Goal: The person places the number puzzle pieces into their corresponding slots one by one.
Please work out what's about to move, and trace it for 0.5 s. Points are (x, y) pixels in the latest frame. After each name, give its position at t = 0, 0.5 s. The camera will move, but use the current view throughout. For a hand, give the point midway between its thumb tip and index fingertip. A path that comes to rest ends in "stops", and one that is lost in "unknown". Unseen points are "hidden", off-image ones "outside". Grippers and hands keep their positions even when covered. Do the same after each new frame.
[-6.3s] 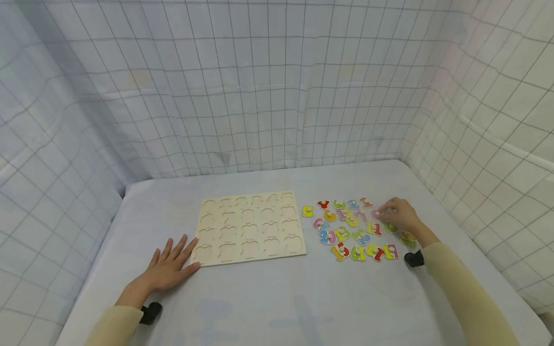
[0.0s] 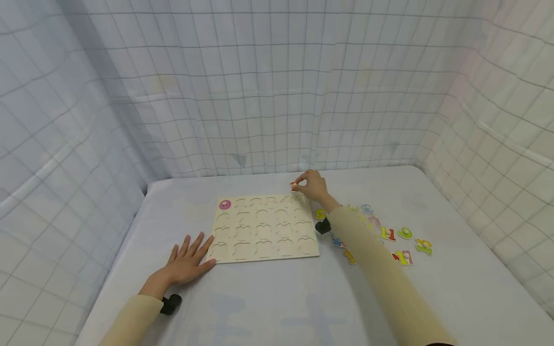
red-orange number 1 puzzle piece: (294, 185) (251, 199)
right hand: (285, 186) (241, 199)

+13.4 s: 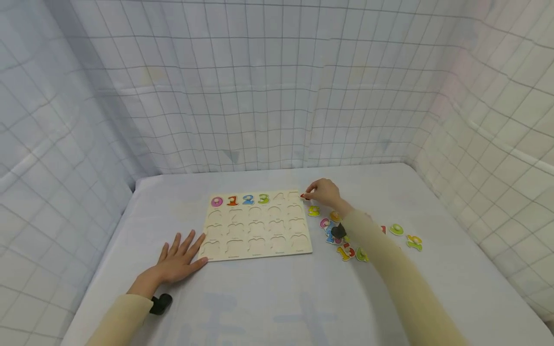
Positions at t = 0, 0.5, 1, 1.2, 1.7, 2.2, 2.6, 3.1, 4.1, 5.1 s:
red number 4 puzzle piece: (305, 196) (280, 197) stops
yellow number 5 puzzle piece: (313, 210) (313, 210) (313, 210) (313, 210) (313, 210) (313, 210) (313, 210) (313, 210) (293, 197) (292, 197)
right hand: (297, 195) (272, 196) (269, 197) (269, 197) (271, 196) (297, 203) (304, 208) (304, 209) (285, 197) (284, 195)

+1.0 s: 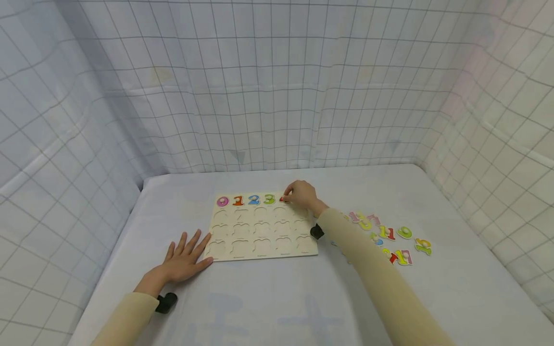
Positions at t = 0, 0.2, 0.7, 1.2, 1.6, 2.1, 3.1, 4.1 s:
yellow number 5 puzzle piece: (320, 212) (320, 212) (320, 212) (320, 212) (320, 211) (319, 211) (299, 198) (298, 197)
right hand: (275, 198) (274, 198) (276, 197) (303, 204) (310, 209) (311, 211) (291, 197) (290, 196)

